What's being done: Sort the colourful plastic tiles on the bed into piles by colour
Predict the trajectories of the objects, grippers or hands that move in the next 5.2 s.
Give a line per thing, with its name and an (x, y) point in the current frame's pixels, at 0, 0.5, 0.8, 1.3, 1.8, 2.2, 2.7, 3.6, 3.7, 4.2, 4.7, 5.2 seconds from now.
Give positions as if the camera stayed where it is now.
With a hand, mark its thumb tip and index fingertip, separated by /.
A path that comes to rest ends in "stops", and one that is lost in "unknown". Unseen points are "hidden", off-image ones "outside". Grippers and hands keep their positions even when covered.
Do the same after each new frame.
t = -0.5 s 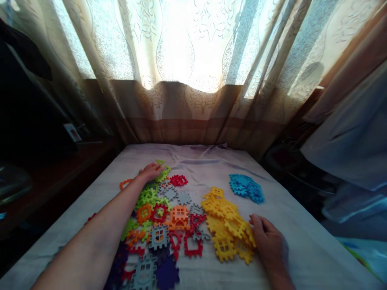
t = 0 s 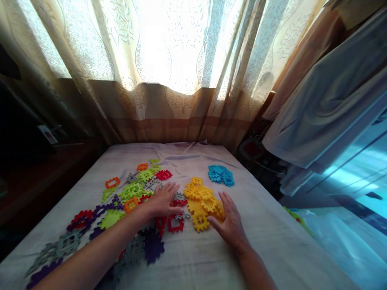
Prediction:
bunch of yellow tiles: (203, 204) (190, 186) (185, 170) (184, 164) (187, 167) stops
solid purple square tile: (154, 246) (154, 246) (154, 246) (154, 246) (154, 246) (156, 248) (159, 251) (170, 252) (168, 252) (155, 254) (150, 264) (208, 223)
solid purple square tile: (42, 275) (42, 275) (42, 275) (42, 275) (42, 275) (42, 275) (42, 275) (42, 275) (42, 275) (42, 275) (60, 269) (93, 257)
left hand: (180, 210)/(179, 186) (175, 218)/(175, 201) (175, 218)/(175, 202) (176, 220)/(175, 202) (164, 222)/(161, 203) (95, 243)/(92, 228) (93, 246)/(89, 229) (79, 255)/(85, 234) (84, 268)/(76, 246) (117, 237)/(110, 220) (100, 247)/(95, 233) (85, 234)/(88, 219)
right hand: (208, 214)/(217, 194) (186, 200)/(195, 180) (180, 178)/(190, 165) (182, 172)/(191, 160) (168, 237)/(174, 212) outside/(127, 247) outside/(129, 264) (133, 276)/(131, 256) (149, 271)/(149, 247) (161, 250)/(162, 227) (168, 263)/(167, 246) (215, 220)/(220, 214)

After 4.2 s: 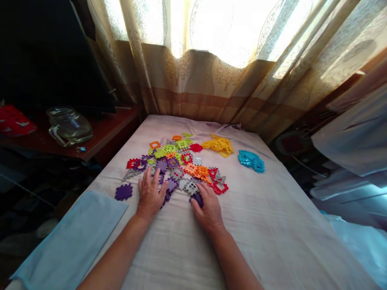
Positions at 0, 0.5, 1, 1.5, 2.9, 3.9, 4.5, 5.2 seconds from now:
solid purple square tile: (197, 199) (201, 202) (245, 189) (257, 180) (257, 180) (257, 180) (257, 180) hidden
solid purple square tile: hidden hidden hidden (197, 182) (246, 187) (259, 185) (259, 185) hidden
solid purple square tile: (171, 186) (171, 186) (171, 186) (171, 186) (171, 186) (174, 187) (210, 175) (252, 183)
solid purple square tile: (124, 192) (130, 191) (148, 190) stops
grey window tile: (192, 188) (192, 188) (192, 188) (188, 196) stops
left hand: (164, 183)/(158, 171) (153, 186)/(147, 176) (145, 173)/(144, 165) (138, 170)/(138, 165) (142, 170)/(140, 164) stops
right hand: (195, 200)/(197, 186) (201, 209)/(201, 199) (243, 193)/(247, 190) (189, 207)/(186, 198) (250, 187)/(247, 187) (179, 194)/(178, 190) (219, 174)/(216, 172) (258, 180)/(255, 176)

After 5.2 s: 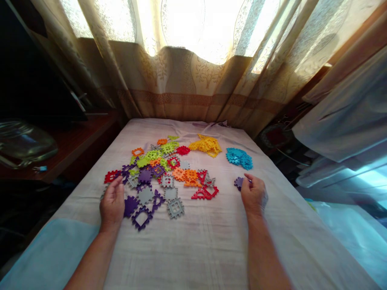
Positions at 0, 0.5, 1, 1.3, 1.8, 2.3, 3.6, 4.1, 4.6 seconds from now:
purple triangle tile: (158, 201) (158, 201) (153, 204) (153, 199) (229, 181) (235, 183) stops
purple open frame tile: (142, 217) (142, 217) (142, 217) (142, 217) (142, 217) (142, 217) (142, 217) (140, 205) (258, 185)
left hand: (121, 184)/(121, 178) (120, 186)/(121, 178) (121, 185)/(122, 178) (121, 185)/(122, 178) (121, 185)/(120, 178) (121, 185)/(121, 179) (120, 186)/(122, 179) (119, 185)/(121, 178) (128, 186)/(129, 177)
right hand: (246, 179)/(244, 175) (173, 200)/(169, 193) (155, 211)/(154, 206) (154, 204)/(154, 201) (233, 178)/(229, 179) (242, 176)/(239, 175) (154, 206)/(156, 201) (138, 216)/(144, 197) (253, 182)/(261, 183)

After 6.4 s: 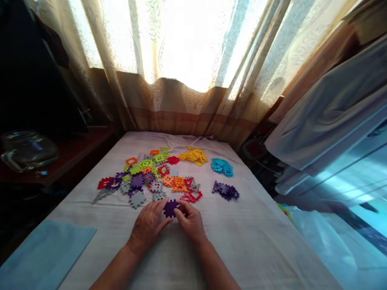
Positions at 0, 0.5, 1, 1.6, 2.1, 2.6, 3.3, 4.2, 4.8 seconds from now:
solid purple square tile: (171, 209) (219, 190) (220, 189) (220, 189) hidden hidden hidden hidden hidden
solid purple square tile: (137, 180) (137, 180) (138, 182) (184, 200) (230, 194) (230, 192) (230, 192) hidden hidden
purple window tile: (149, 177) (149, 177) (149, 177) (149, 177) (149, 177) (149, 181) (182, 199) (225, 187) hidden
purple window tile: hidden hidden hidden (148, 175) (148, 175) (148, 175) (148, 175) (148, 175) (137, 179)
left hand: (170, 219)/(168, 199) (144, 208)/(144, 194) (141, 185)/(134, 177) (182, 210)/(181, 190) (150, 198)/(148, 185) (151, 185)/(145, 175) (180, 205)/(180, 194) (127, 197)/(125, 188) (134, 201)/(134, 202)
right hand: (176, 209)/(174, 202) (226, 191)/(225, 185) (212, 194)/(208, 189) (187, 201)/(185, 194) (236, 194)/(231, 190) (233, 192)/(230, 187) (191, 199)/(186, 196) (223, 189)/(221, 185) (143, 188)/(144, 183)

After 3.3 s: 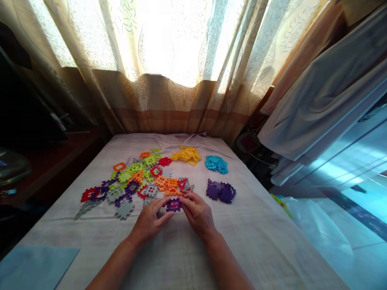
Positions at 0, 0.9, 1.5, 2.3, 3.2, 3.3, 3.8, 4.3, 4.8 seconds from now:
purple window tile: (174, 205) (219, 186) hidden hidden hidden hidden hidden hidden hidden
purple window tile: (132, 188) (132, 188) (120, 189) (210, 180) (209, 184) (209, 184) hidden hidden hidden
purple window tile: (123, 200) (123, 200) (123, 200) (122, 207) (118, 209) (118, 208) (202, 179) (212, 183) hidden
left hand: (171, 212)/(172, 198) (112, 209)/(111, 199) (122, 211)/(123, 212) (124, 212)/(122, 203) (124, 213)/(125, 202) (122, 212)/(124, 202) (118, 209)/(118, 199) (110, 206)/(107, 197) (116, 211)/(121, 204)
right hand: (183, 204)/(177, 200) (217, 189)/(215, 185) (132, 196)/(133, 190) (217, 177)/(217, 174) (130, 211)/(126, 207) (127, 209)/(127, 207) (207, 179)/(208, 176) (211, 183)/(208, 179) (183, 197)/(179, 194)

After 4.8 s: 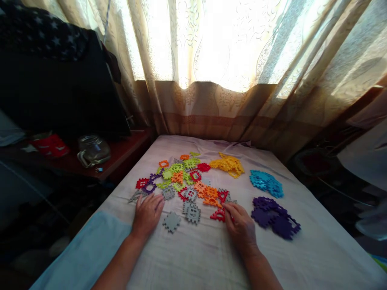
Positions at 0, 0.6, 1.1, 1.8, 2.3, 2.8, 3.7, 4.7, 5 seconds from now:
purple open frame tile: (149, 187) (173, 195) (236, 195) (269, 207) hidden hidden hidden hidden hidden
purple triangle tile: (154, 177) (154, 177) (154, 177) (154, 177) (153, 177) (185, 191) (276, 210) hidden hidden
purple triangle tile: hidden hidden (162, 173) (162, 173) (162, 173) (162, 173) (162, 173) (178, 175) (223, 201)
left hand: (162, 203)/(164, 198) (173, 200)/(169, 186) (193, 204)/(191, 194) (148, 183)/(147, 179) (154, 180)/(151, 175) (179, 194)/(182, 183) (158, 179)/(156, 173) (179, 181)/(176, 174) (222, 214)/(221, 199)
right hand: (226, 210)/(220, 205) (217, 211)/(214, 198) (245, 201)/(241, 203) (281, 209)/(278, 206) (267, 206)/(263, 203) (230, 205)/(226, 196) (289, 210)/(282, 208) (255, 201)/(251, 198) (226, 204)/(224, 196)

